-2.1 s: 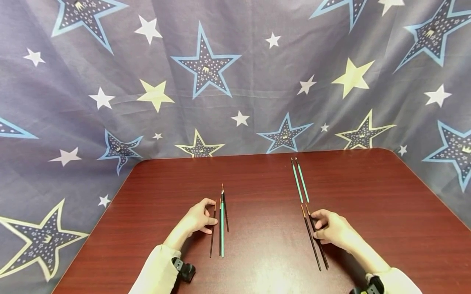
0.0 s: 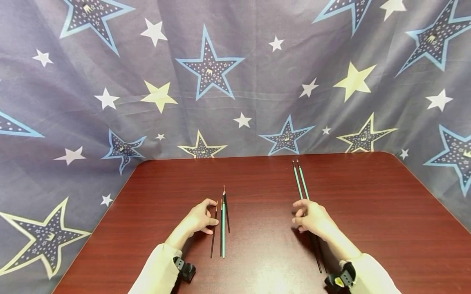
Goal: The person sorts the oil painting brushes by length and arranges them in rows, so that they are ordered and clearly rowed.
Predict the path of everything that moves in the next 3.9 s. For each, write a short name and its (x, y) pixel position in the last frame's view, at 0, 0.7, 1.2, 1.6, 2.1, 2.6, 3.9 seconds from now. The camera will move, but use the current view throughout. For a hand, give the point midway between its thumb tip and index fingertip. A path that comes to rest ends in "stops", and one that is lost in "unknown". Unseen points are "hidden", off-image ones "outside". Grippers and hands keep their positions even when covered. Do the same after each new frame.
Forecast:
black paintbrush with gold tip: (227, 210) (227, 210) (227, 210) (227, 210) (230, 210) (235, 209) (246, 212)
right hand: (287, 212) (247, 213) (230, 210) (224, 209) (227, 211) (231, 211) (242, 213)

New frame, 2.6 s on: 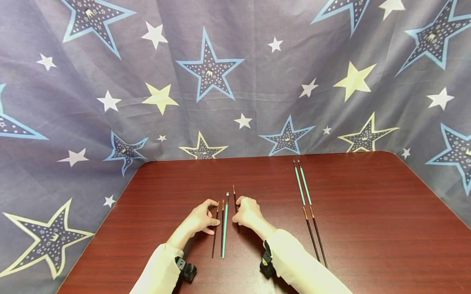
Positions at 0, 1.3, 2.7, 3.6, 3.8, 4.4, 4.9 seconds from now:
black paintbrush with gold tip: (236, 209) (246, 212) (306, 222) (326, 236) stops
right hand: (232, 211) (243, 213) (299, 223) (320, 237) stops

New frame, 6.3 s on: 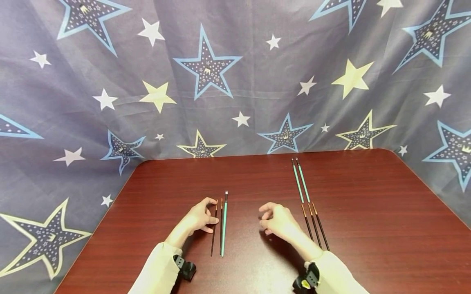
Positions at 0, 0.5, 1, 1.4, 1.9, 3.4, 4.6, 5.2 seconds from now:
teal-handled paintbrush: (224, 223) (224, 223) (224, 223) (224, 224) (230, 224) (266, 195) (303, 179) (308, 179)
right hand: (255, 216) (230, 216) (221, 215) (221, 215) (224, 215) (259, 190) (296, 172) (303, 176)

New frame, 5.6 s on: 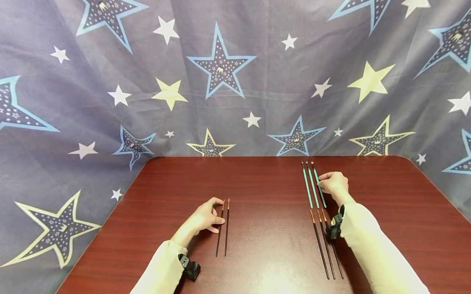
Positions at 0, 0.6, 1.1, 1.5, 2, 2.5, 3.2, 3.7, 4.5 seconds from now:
thin black paintbrush: (227, 228) (227, 228) (227, 228) (227, 228) (227, 228) (227, 228) (227, 228) (237, 226) (237, 226)
right hand: (313, 181) (313, 180) (307, 180) (287, 189) (258, 200) (235, 211) (224, 217) (230, 216) (231, 216)

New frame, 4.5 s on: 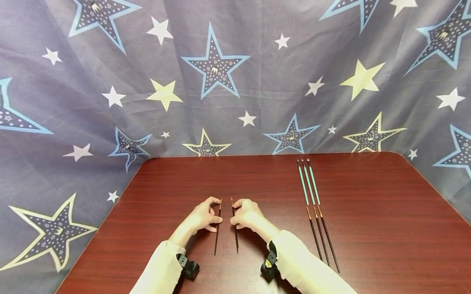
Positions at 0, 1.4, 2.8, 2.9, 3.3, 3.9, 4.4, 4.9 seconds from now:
thin black paintbrush: (235, 225) (282, 218) (335, 229) (336, 230) (337, 236) (335, 239) stops
thin black paintbrush: (218, 227) (214, 228) (233, 225) (240, 226) (268, 229) (296, 236) (304, 237) (305, 237)
left hand: (218, 210) (215, 210) (233, 209) (239, 209) (265, 212) (293, 218) (297, 220) (298, 221)
right hand: (229, 215) (276, 204) (327, 219) (327, 221) (328, 226) (324, 228) stops

